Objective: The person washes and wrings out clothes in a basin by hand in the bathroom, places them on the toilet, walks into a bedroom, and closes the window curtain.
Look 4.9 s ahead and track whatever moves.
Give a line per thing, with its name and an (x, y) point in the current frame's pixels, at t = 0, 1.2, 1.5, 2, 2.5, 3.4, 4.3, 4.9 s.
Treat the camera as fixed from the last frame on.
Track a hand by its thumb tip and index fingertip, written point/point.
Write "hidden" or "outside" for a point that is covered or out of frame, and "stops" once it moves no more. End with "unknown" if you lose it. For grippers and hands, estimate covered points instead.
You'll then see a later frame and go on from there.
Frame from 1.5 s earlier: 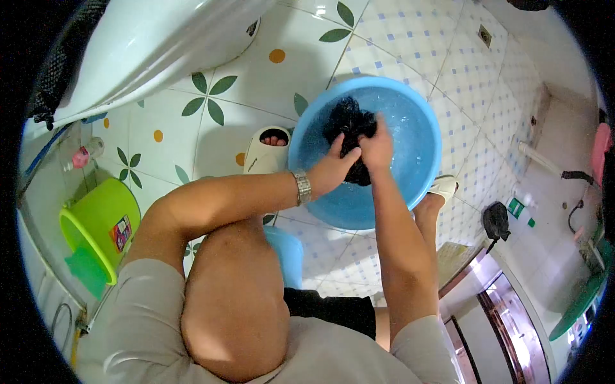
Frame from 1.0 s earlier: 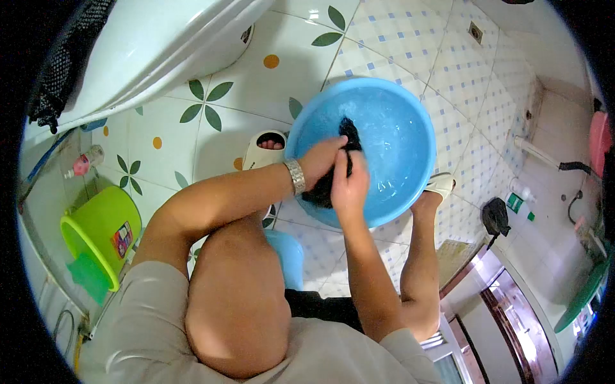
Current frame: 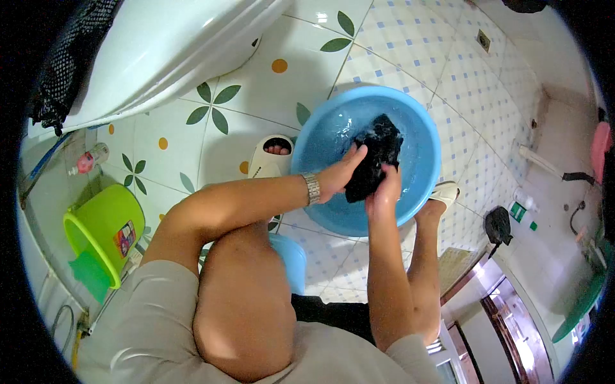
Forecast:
black garment: (375, 156) (369, 152) (363, 174) (362, 165) (361, 170) (374, 140) (367, 161) (366, 141)
left hand: (365, 146)/(359, 151) (365, 165)/(356, 136) (366, 142)/(362, 145) (364, 156)/(365, 158) (361, 161)/(349, 145) (364, 160)/(355, 153) (366, 146)/(368, 155) (365, 169)/(352, 144)
right hand: (384, 164)/(382, 152) (391, 159)/(395, 147) (379, 183)/(376, 168) (377, 153)/(387, 140) (376, 156)/(384, 145) (382, 145)/(406, 133) (371, 157)/(370, 156) (362, 152)/(375, 134)

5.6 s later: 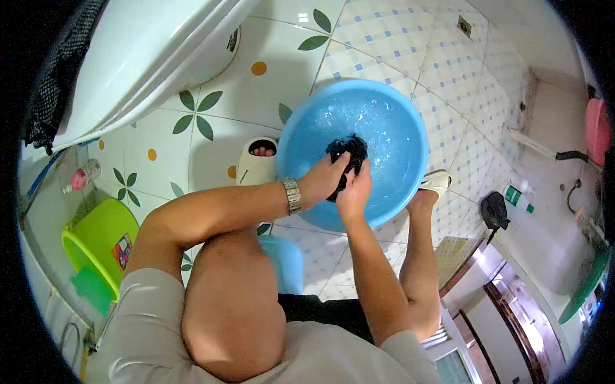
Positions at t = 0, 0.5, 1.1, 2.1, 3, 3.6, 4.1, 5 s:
black garment: (348, 158) (354, 132) (344, 172) (356, 139) (367, 151) (374, 168) (391, 179) (353, 155)
left hand: (348, 154)/(351, 161) (353, 176)/(336, 151) (349, 150)/(351, 156) (348, 168)/(342, 150) (357, 175)/(353, 136) (356, 196)/(362, 163) (351, 170)/(375, 149) (352, 165)/(350, 161)
right hand: (350, 164)/(352, 158) (360, 145)/(379, 129) (349, 169)/(353, 161) (358, 157)/(365, 146) (383, 170)/(382, 159) (406, 204)/(397, 185) (441, 212)/(438, 194) (372, 195)/(378, 183)

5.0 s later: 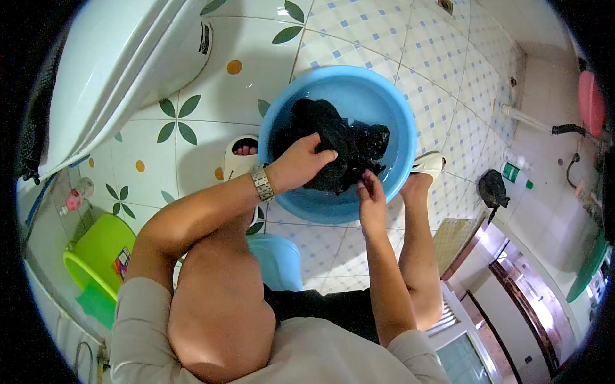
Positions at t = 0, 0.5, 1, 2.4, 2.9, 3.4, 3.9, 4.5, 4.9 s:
black garment: (334, 144) (322, 147) (346, 150) (333, 139) (343, 150) (354, 176) (355, 195) (413, 336) (376, 297)
left hand: (334, 155)/(333, 151) (321, 195)/(316, 191) (329, 200)/(329, 194) (335, 202)/(349, 174) (331, 185)/(344, 167) (318, 167)/(330, 159) (316, 191)/(317, 180) outside (349, 309)/(356, 301)
right hand: (361, 184)/(366, 171) (362, 147)/(374, 141) (401, 157)/(395, 141) (342, 177)/(345, 168) (369, 196)/(370, 182) (397, 234)/(393, 216) (398, 240)/(399, 224) (452, 306)/(464, 288) (418, 283)/(420, 268)

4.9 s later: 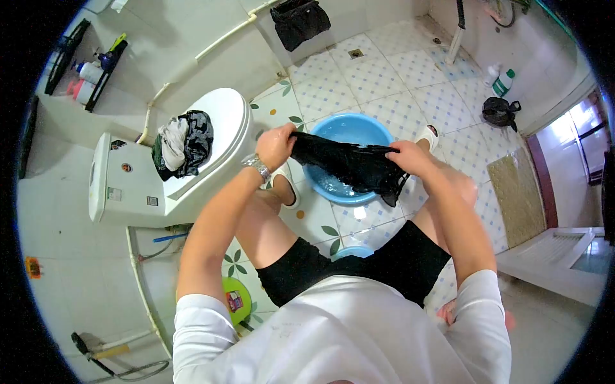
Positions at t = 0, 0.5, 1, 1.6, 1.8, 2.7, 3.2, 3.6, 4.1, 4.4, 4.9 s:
black garment: (351, 165) (318, 118) (338, 132) (348, 157) (351, 160) (331, 134) (344, 155) (348, 161) (347, 150) (340, 145) (334, 152)
left hand: (294, 136)/(292, 131) (269, 81)/(266, 76) (302, 109)/(300, 107) (341, 163)/(343, 159) (344, 164)/(344, 161) (291, 123)/(291, 121) (340, 161)/(339, 160) (346, 165)/(343, 168) (316, 137)/(317, 139) (299, 129)/(304, 130) (330, 148)/(333, 149)
right hand: (388, 155)/(388, 151) (388, 81)/(387, 74) (368, 104)/(366, 100) (360, 162)/(360, 151) (360, 162)/(358, 151) (368, 113)/(369, 117) (355, 161)/(358, 152) (357, 166)/(361, 163) (375, 135)/(377, 137) (377, 123)/(377, 124) (334, 165)/(334, 148)

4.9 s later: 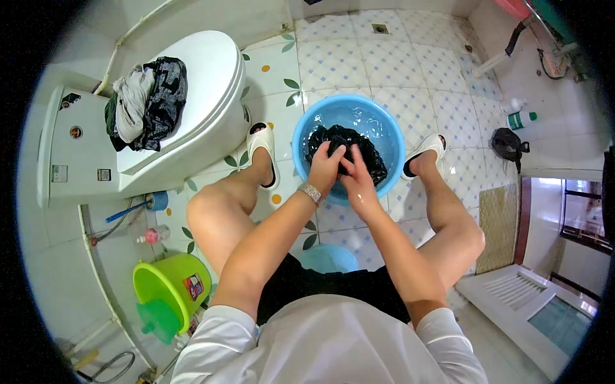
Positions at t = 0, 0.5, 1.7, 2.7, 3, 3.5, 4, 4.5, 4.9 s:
black garment: (346, 154) (360, 159) (356, 110) (321, 120) (314, 129) (344, 137) (352, 128) (352, 141) (357, 142)
left hand: (343, 147)/(344, 147) (362, 148)/(369, 136) (349, 88)/(360, 87) (314, 80)/(318, 78) (307, 90)/(304, 87) (301, 80)/(297, 67) (287, 97)/(288, 80) (305, 116)/(310, 95) (304, 107)/(305, 87)
right hand: (344, 172)/(347, 148) (367, 154)/(365, 129) (323, 163)/(336, 131) (315, 171)/(319, 155) (320, 176)/(326, 162) (348, 143)/(352, 130) (353, 144)/(358, 138) (358, 159)/(360, 160) (363, 144)/(365, 141)

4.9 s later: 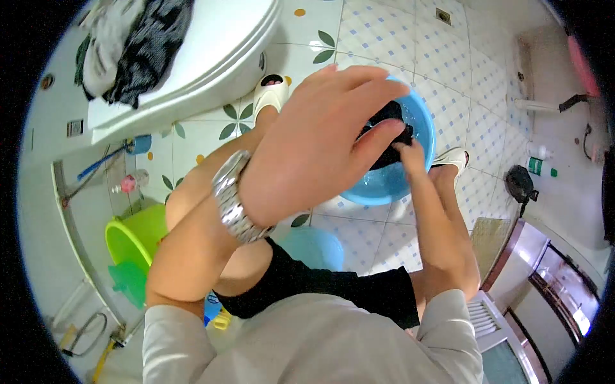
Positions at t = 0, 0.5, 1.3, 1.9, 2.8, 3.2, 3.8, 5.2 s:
black garment: (388, 136) (397, 118) (377, 137) (385, 119) (388, 136) (407, 146) (399, 150) (427, 152)
left hand: (385, 124)/(397, 91) (381, 116)/(387, 82) (373, 139)/(393, 96) (385, 148)/(402, 109) (379, 132)/(390, 92) (387, 112)/(389, 73) (390, 139)/(395, 67) (459, 161)/(450, 139)
right hand: (394, 143)/(396, 138) (393, 132)/(401, 120) (347, 157)/(348, 146) (401, 137)/(408, 125) (407, 152)/(412, 149) (442, 148)/(441, 136) (431, 138)/(432, 129) (452, 174)/(432, 138)

